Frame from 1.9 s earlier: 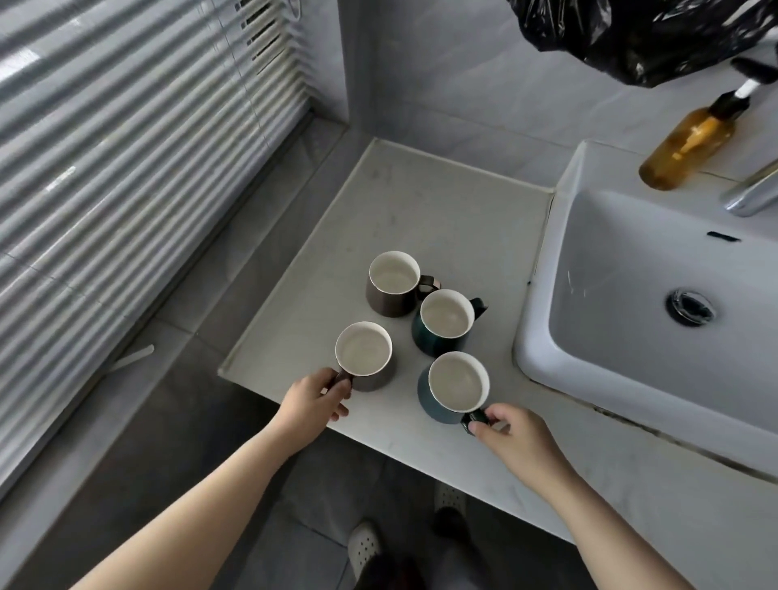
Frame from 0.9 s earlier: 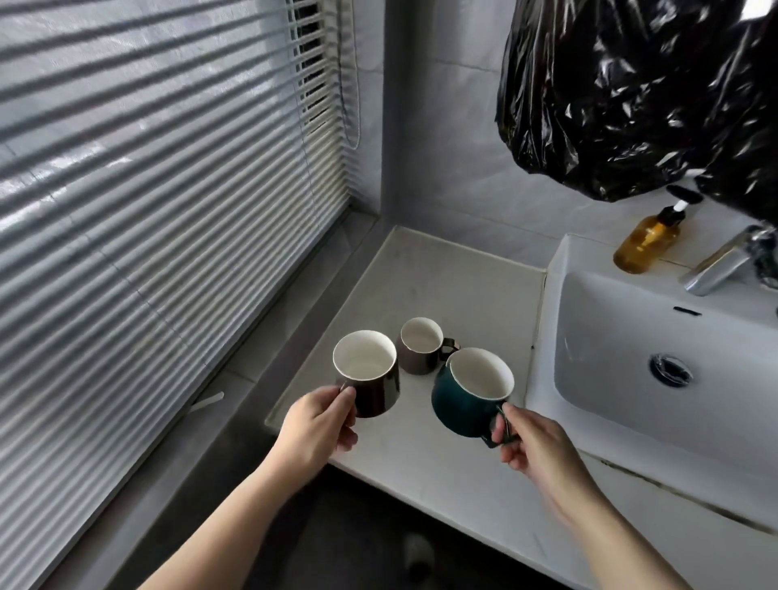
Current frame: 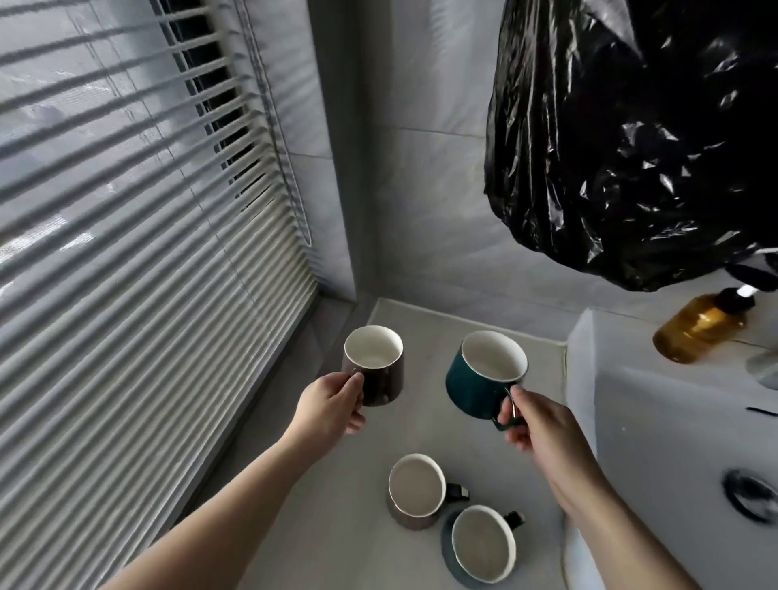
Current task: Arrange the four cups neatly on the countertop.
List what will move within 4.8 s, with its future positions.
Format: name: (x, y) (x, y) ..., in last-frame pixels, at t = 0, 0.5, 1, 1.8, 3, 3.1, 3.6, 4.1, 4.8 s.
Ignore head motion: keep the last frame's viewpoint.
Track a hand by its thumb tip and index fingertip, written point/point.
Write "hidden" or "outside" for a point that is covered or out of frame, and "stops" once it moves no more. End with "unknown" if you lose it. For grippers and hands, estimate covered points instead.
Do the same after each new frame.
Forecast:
brown mug: (374, 362) (381, 301) (390, 295) (390, 300) stops
teal mug: (486, 373) (474, 337) (462, 340) (447, 329) (432, 312) stops
left hand: (354, 377)/(357, 403) (375, 315)/(379, 332) (384, 308)/(385, 323) (385, 315)/(388, 327) (385, 315)/(384, 330) (386, 315)/(384, 328) (390, 332)/(376, 326) (388, 406)/(384, 395) (439, 521)/(406, 466)
right hand: (513, 389)/(505, 421) (480, 357)/(468, 371) (469, 359)/(458, 371) (454, 346)/(443, 354) (428, 329)/(417, 333) (428, 329)/(417, 333) (432, 353)/(442, 347) (489, 439)/(492, 429) (535, 547)/(518, 501)

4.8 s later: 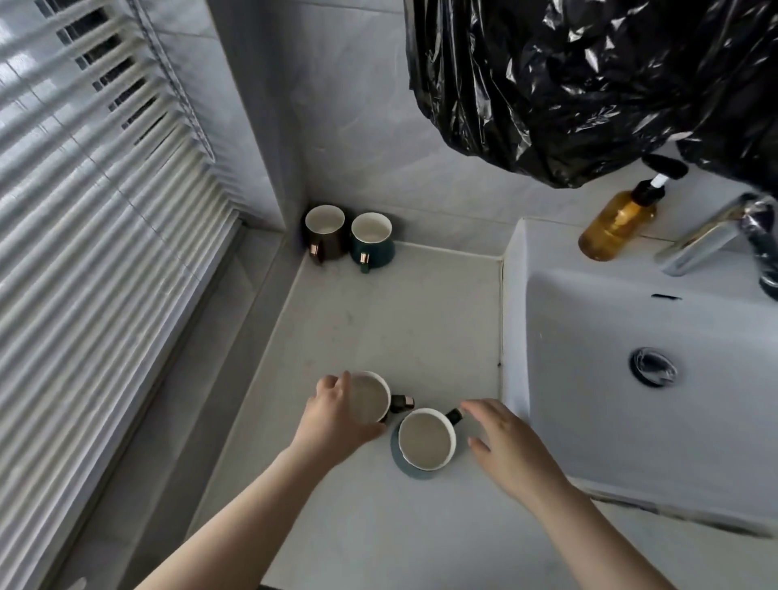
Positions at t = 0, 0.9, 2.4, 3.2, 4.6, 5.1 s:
brown mug: (368, 399) (357, 386) (375, 349) (409, 255) (418, 244) (418, 244)
teal mug: (425, 442) (432, 440) (444, 371) (462, 282) (467, 261) (463, 251)
left hand: (385, 426)/(352, 384) (386, 412)/(329, 362) (359, 368)/(363, 386) (398, 264)/(403, 272) (396, 277)/(391, 277) (377, 299)/(377, 295)
right hand: (472, 433)/(457, 399) (466, 448)/(472, 454) (457, 393)/(454, 411) (470, 301)/(464, 310) (473, 279)/(466, 286) (467, 270)/(459, 276)

